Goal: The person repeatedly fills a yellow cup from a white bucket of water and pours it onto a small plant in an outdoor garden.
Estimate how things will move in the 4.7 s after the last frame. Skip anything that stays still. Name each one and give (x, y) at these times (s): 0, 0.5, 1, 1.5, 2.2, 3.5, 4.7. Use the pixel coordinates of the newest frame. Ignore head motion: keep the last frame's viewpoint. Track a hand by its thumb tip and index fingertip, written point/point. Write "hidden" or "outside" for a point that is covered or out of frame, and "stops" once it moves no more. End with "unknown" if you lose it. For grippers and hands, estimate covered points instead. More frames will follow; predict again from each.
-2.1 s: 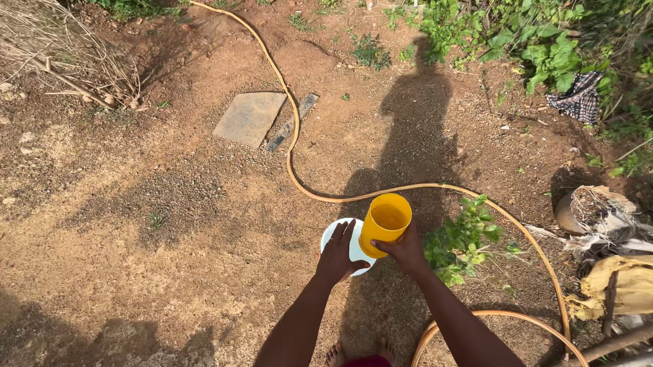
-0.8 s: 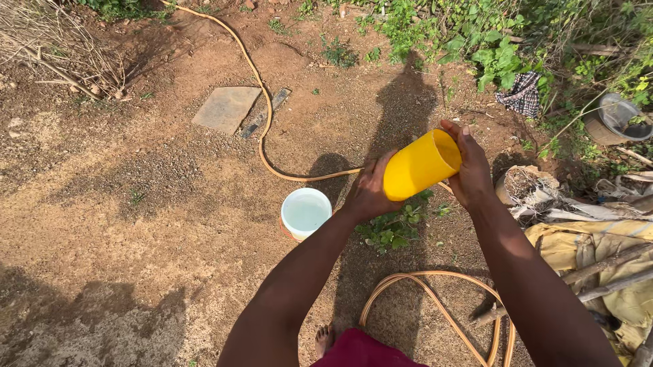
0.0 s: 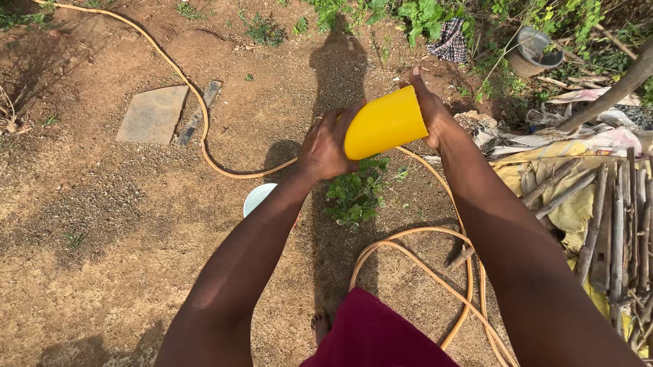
yellow plastic cup: (385, 122) (385, 120) (384, 125) (383, 128) (384, 129) (378, 135) (374, 136)
left hand: (360, 167)/(361, 99) (357, 163)/(364, 97) (353, 170)/(363, 101) (353, 173)/(365, 104) (353, 172)/(365, 104) (348, 177)/(359, 112) (343, 178)/(355, 113)
right hand: (416, 69)/(400, 87) (416, 74)/(395, 96) (412, 80)/(391, 102) (412, 86)/(394, 104) (413, 85)/(392, 105) (406, 95)/(387, 114) (401, 97)/(383, 116)

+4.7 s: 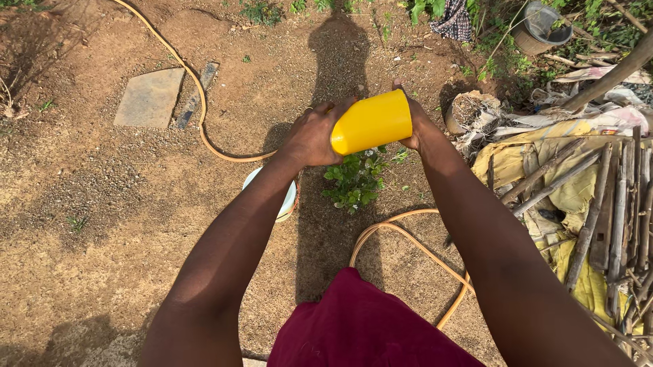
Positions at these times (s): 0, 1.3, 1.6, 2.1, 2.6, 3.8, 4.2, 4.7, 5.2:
yellow plastic cup: (371, 122) (356, 127) (354, 127) (357, 126) (367, 122) (384, 113) (388, 111) (396, 106) (404, 102)
left hand: (341, 165)/(353, 98) (326, 171)/(340, 103) (326, 169)/(338, 102) (327, 167)/(341, 101) (334, 162)/(350, 97) (348, 149)/(371, 85) (354, 147)/(376, 82) (364, 143)/(385, 77) (371, 138)/(396, 70)
right hand: (399, 82)/(381, 102) (382, 88)/(363, 106) (381, 87)/(361, 106) (384, 85)/(365, 103) (394, 87)/(377, 103) (414, 80)/(392, 96) (419, 80)/(396, 95) (426, 71)/(402, 85) (436, 68)/(410, 83)

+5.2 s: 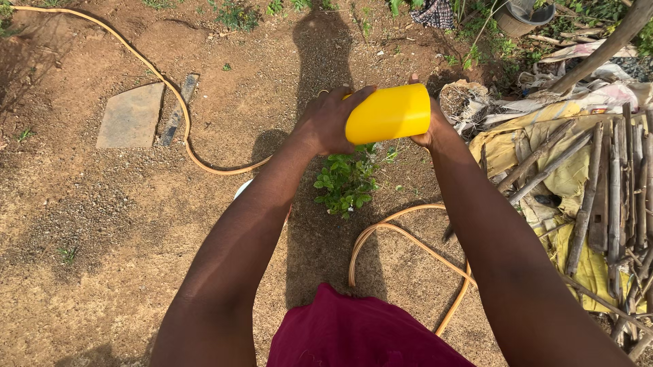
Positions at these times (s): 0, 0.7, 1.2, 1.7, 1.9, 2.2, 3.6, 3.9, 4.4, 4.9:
yellow plastic cup: (387, 114) (385, 110) (376, 110) (372, 117) (370, 119) (367, 122) (364, 134) (361, 135) (363, 136) (370, 137)
left hand: (356, 157)/(374, 86) (352, 148)/(371, 82) (341, 153)/(361, 82) (339, 157)/(355, 91) (336, 162)/(354, 94) (336, 165)/(353, 97) (332, 179)/(349, 111) (328, 181)/(347, 113) (329, 181)/(348, 113) (336, 179)/(354, 114)
right hand: (416, 76)/(392, 92) (414, 71)/(387, 88) (404, 72)/(376, 91) (397, 80)/(374, 95) (394, 82)/(370, 96) (392, 84)/(369, 99) (387, 95)/(363, 111) (383, 95)/(361, 111) (384, 99)/(361, 112) (394, 102)/(371, 117)

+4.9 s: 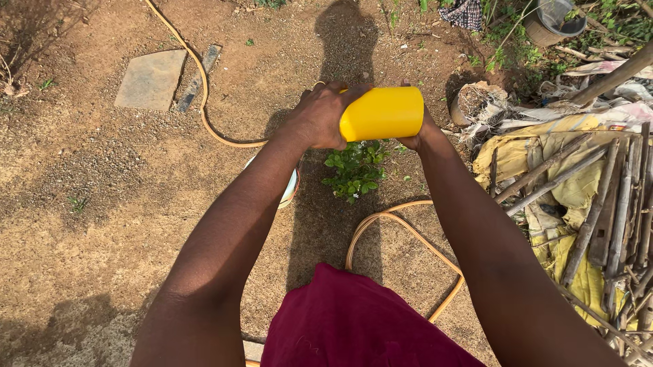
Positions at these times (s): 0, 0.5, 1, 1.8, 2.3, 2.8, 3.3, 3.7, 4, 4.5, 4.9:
yellow plastic cup: (381, 114) (386, 116) (388, 120) (386, 129) (382, 133) (339, 123) (288, 154) (298, 189) (293, 198) (288, 213) (289, 217)
left hand: (342, 150)/(369, 86) (345, 151)/(373, 88) (350, 157)/(377, 94) (354, 172)/(377, 103) (347, 172)/(371, 109) (326, 164)/(310, 110) (281, 189)/(259, 152) (271, 214)/(247, 189) (280, 229)/(254, 207) (295, 240)/(264, 222) (301, 246)/(266, 227)
right hand: (409, 83)/(385, 96) (413, 84)/(386, 94) (412, 90)/(387, 100) (407, 98)/(381, 109) (402, 103)/(379, 115) (374, 84)/(363, 84) (296, 168)/(297, 153) (301, 201)/(306, 193) (295, 208)/(300, 204) (296, 214)/(304, 217) (298, 214)/(304, 216)

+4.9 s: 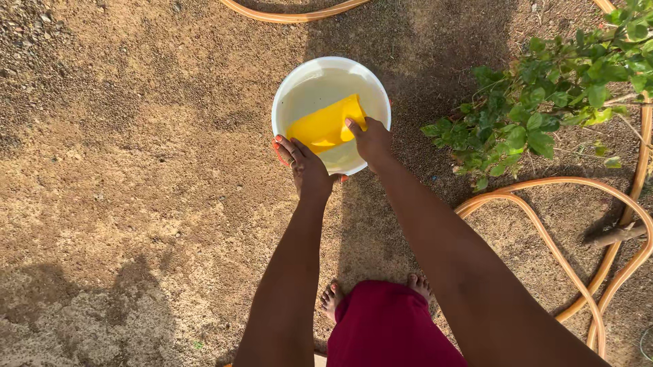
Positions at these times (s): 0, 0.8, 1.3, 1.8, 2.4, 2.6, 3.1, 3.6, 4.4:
yellow plastic cup: (328, 123) (324, 126) (333, 122) (387, 87) outside hidden hidden hidden hidden
left hand: (346, 179)/(287, 139) (344, 178)/(286, 141) (331, 172)/(277, 131) (338, 201)/(279, 136) (581, 244)/(583, 95) unknown
right hand: (347, 121)/(353, 122) (339, 120)/(350, 124) (337, 134)/(344, 136) (394, 136)/(399, 115) outside unknown

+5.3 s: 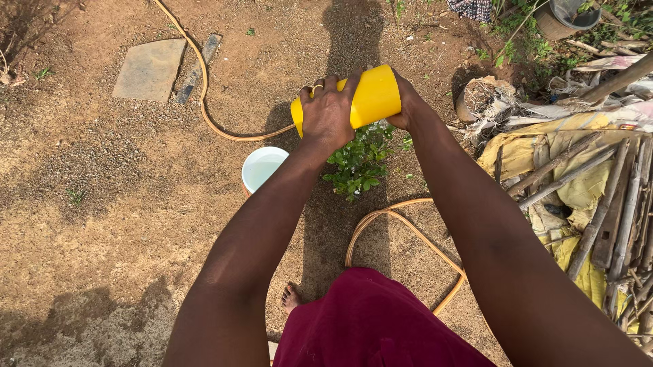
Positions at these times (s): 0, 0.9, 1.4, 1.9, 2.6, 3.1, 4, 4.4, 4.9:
right hand: (386, 64)/(369, 73) (383, 64)/(368, 72) (387, 61)/(369, 70) (384, 63)/(367, 73) (381, 64)/(362, 73) (380, 66)/(361, 75) (369, 70)/(356, 75) stops

